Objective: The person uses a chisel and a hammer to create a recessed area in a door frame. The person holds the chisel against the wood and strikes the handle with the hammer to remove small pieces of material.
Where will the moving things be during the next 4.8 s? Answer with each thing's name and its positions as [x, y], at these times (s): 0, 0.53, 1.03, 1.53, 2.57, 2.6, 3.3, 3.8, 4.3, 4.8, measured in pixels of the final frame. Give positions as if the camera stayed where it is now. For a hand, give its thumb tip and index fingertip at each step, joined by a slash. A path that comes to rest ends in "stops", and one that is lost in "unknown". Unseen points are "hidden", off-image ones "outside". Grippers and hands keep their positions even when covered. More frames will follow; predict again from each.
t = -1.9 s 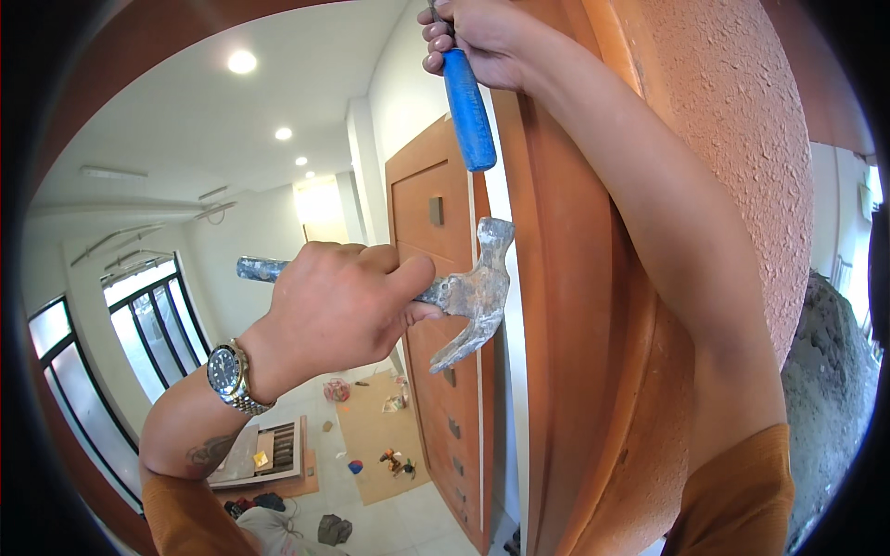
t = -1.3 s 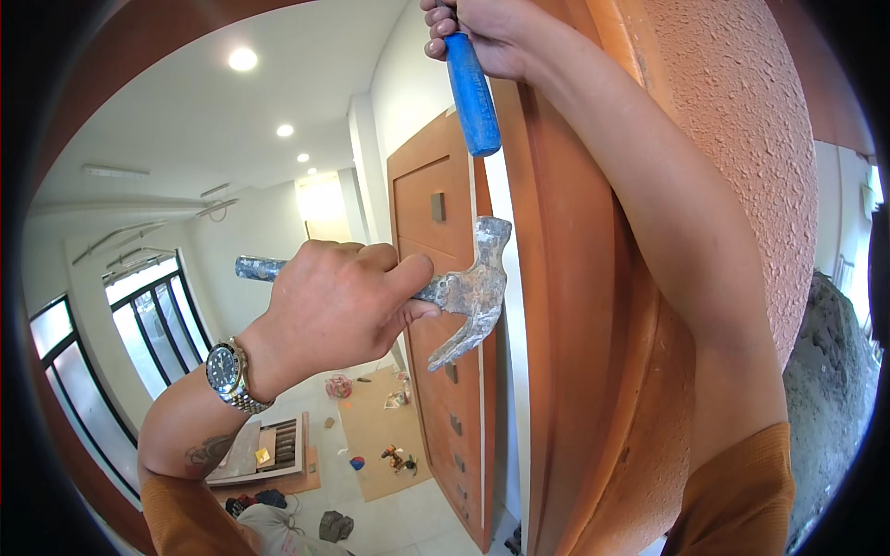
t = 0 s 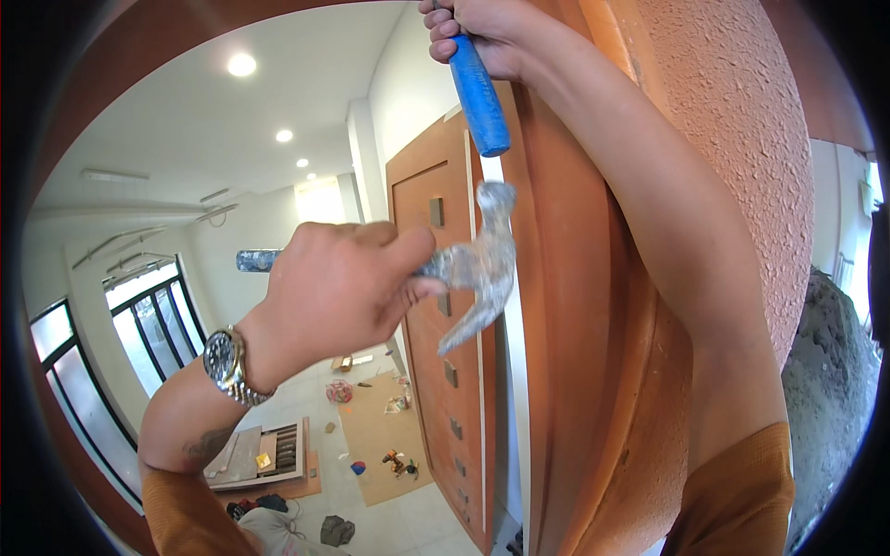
claw hammer: [428, 267] [434, 276] [439, 296] [427, 281] [447, 281] [449, 290] [446, 295] [429, 232] [384, 473] [459, 549]
blue-handled chisel: [473, 78] [470, 82] [472, 82] [478, 88] [466, 81] [464, 81] [492, 79] [489, 76] [503, 69] [542, 91]
left hand: [430, 278]/[392, 259] [434, 278]/[400, 257] [440, 293]/[404, 268] [435, 305]/[397, 278] [448, 301]/[411, 279] [446, 292]/[408, 271] [448, 316]/[410, 290] [442, 265]/[405, 246] [387, 484]/[380, 470] outside
right hand: outside/[421, 5] [433, 1]/[421, 12] [438, 0]/[423, 12] [445, 8]/[433, 19] outside/[424, 9] outside/[424, 9] [458, 7]/[445, 8] [452, 5]/[439, 9] outside/[456, 6] outside/[479, 2]

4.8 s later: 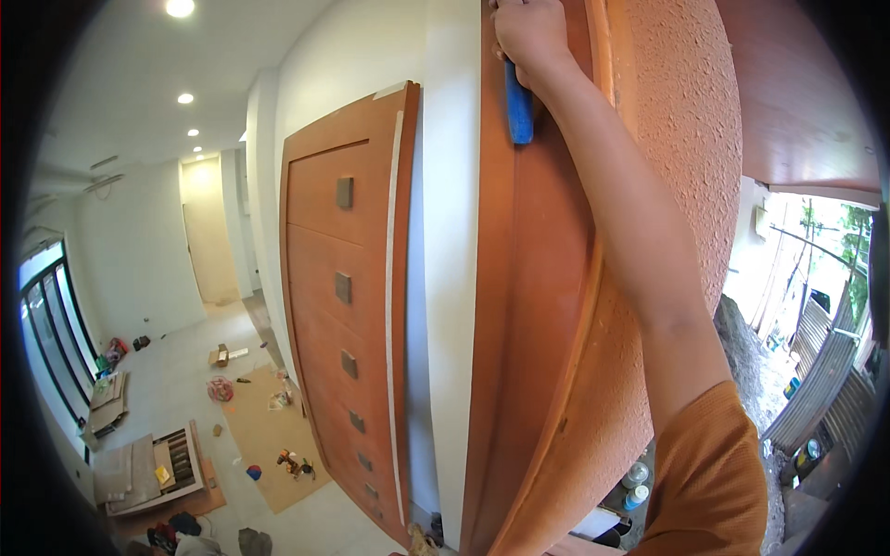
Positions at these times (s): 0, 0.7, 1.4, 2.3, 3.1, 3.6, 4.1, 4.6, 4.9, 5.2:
claw hammer: [420, 543] outside outside outside outside outside outside outside outside outside
blue-handled chisel: [516, 92] [478, 86] [496, 80] [509, 72] [513, 69] [530, 104] [497, 73] [516, 70] [494, 69] [516, 67]
right hand: outside outside outside/[476, 1] outside outside outside outside outside outside outside

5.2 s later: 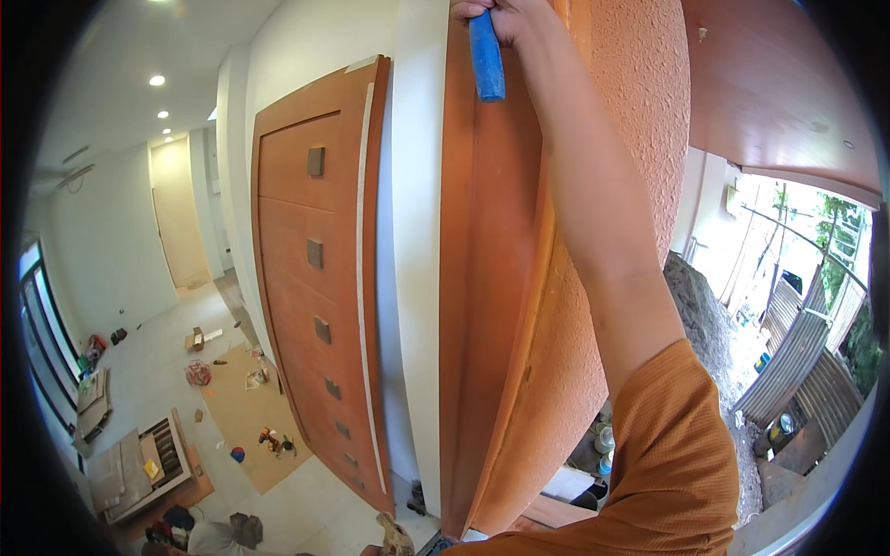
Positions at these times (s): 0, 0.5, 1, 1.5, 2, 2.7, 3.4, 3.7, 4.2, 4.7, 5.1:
claw hammer: [392, 537] [391, 536] [377, 537] [328, 532] hidden hidden hidden hidden hidden hidden hidden
blue-handled chisel: [484, 43] [404, 41] [347, 100] [383, 519] hidden hidden hidden hidden hidden [406, 451] hidden
left hand: outside outside outside [377, 553]/[366, 548] [388, 492]/[380, 484] [389, 459]/[389, 453] [382, 456]/[383, 452] [378, 462]/[379, 459] unknown
right hand: outside outside outside/[387, 9] [377, 477]/[377, 489] [432, 472]/[432, 476] [615, 359]/[661, 341] [611, 361]/[658, 346] [610, 361]/[658, 346] [500, 421]/[512, 390] [420, 479]/[409, 464] outside

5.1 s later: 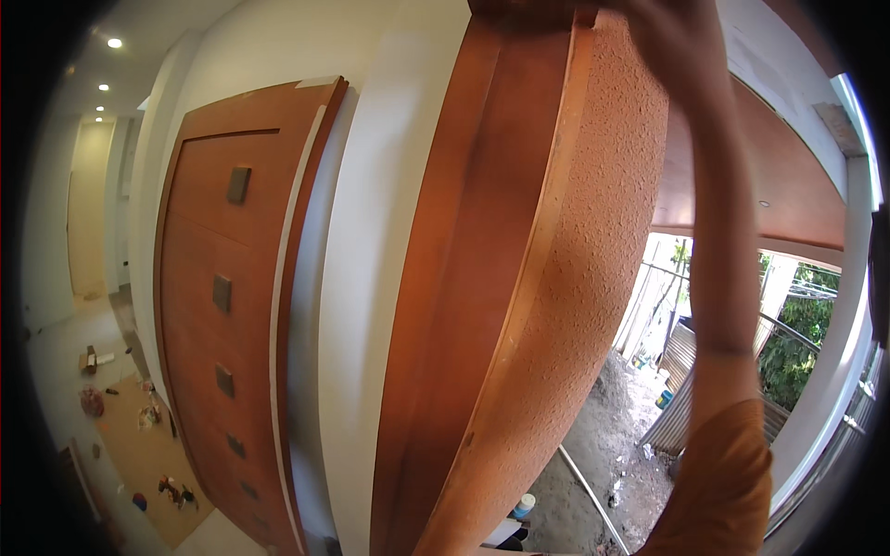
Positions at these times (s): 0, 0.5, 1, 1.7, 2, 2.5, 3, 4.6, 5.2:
claw hammer: hidden hidden [280, 524] [308, 98] [247, 118] [235, 109] [292, 159] [189, 126] [322, 190]
left hand: outside outside/[296, 554] [297, 546]/[298, 540] outside outside outside outside unknown
right hand: outside outside outside outside outside outside outside outside [394, 131]/[394, 123]

